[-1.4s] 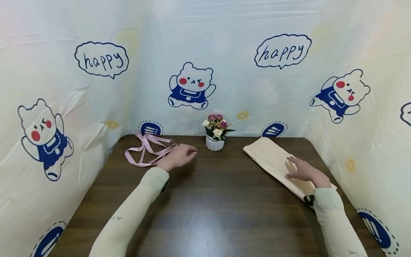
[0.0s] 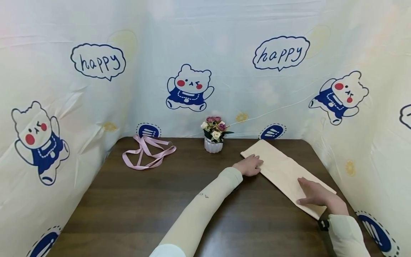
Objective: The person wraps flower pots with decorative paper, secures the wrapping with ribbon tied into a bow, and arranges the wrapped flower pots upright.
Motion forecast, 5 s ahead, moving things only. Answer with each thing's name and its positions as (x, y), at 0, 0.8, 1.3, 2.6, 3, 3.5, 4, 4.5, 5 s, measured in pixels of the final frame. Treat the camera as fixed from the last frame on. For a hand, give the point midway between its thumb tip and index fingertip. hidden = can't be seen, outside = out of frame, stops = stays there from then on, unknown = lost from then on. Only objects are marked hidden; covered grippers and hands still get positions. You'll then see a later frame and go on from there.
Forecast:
beige and green wrapping paper: (285, 173) (276, 177) (268, 182) (238, 193) (230, 195) (229, 195) (229, 194) (231, 195) (226, 196)
left hand: (256, 166) (251, 164) (243, 169) (221, 176) (214, 177) (215, 172) (215, 171) (215, 173) (224, 169)
right hand: (293, 191) (282, 196) (269, 207) (239, 228) (230, 230) (237, 192) (243, 189) (241, 184) (236, 183)

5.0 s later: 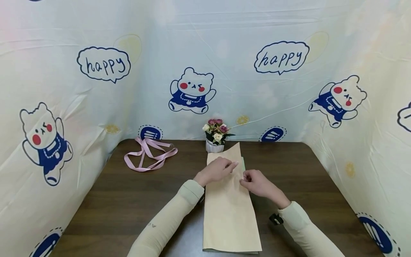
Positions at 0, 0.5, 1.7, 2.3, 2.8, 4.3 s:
beige and green wrapping paper: (229, 197) (225, 201) (223, 200) (213, 198) (216, 196) (217, 196)
left hand: (226, 170) (226, 174) (194, 169) (171, 170) (170, 174) (188, 188)
right hand: (238, 184) (230, 185) (225, 199) unknown

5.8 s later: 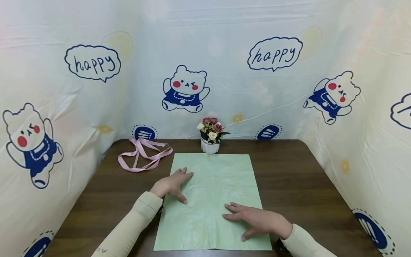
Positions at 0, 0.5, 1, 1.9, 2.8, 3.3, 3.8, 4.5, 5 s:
small white pot of flowers: (211, 136) (211, 136) (211, 136) (211, 135) (212, 135) (215, 131) (217, 130) (221, 137) (225, 143)

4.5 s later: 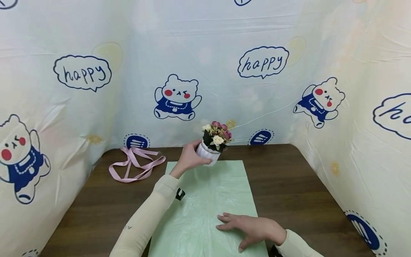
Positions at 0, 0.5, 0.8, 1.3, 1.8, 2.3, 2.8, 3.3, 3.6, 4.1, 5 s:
small white pot of flowers: (213, 143) (218, 149) (220, 157) (224, 166) (227, 174) (228, 179) (231, 182) (231, 183) (231, 183) stops
left hand: (204, 151) (204, 157) (206, 163) (208, 171) (211, 179) (212, 184) (215, 184) (216, 185) stops

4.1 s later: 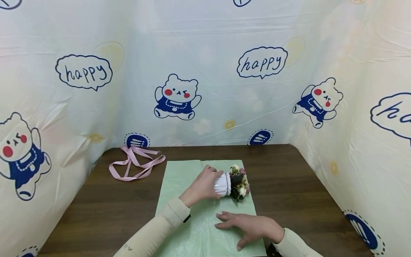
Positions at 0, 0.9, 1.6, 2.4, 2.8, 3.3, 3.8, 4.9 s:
left hand: (216, 185) (216, 187) (218, 186) (218, 185) (208, 180) (169, 176) (156, 189) (157, 192)
right hand: (221, 239) (220, 240) (221, 240) (220, 240) (214, 231) (208, 191) (205, 186) (205, 186)

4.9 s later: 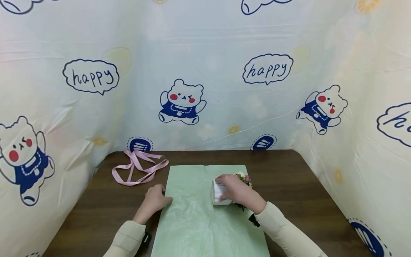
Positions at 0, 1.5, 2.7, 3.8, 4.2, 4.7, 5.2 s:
beige and green wrapping paper: (209, 209) (209, 208) (214, 208) (225, 210) (226, 210) stops
small white pot of flowers: (232, 190) (232, 189) (233, 188) (235, 188) (236, 190) (237, 191) (245, 198)
left hand: (161, 196) (165, 188) (193, 180) (212, 177) (218, 178) (220, 179) (222, 179)
right hand: (210, 191) (211, 191) (211, 191) (213, 191) (219, 194) (220, 185) (223, 188)

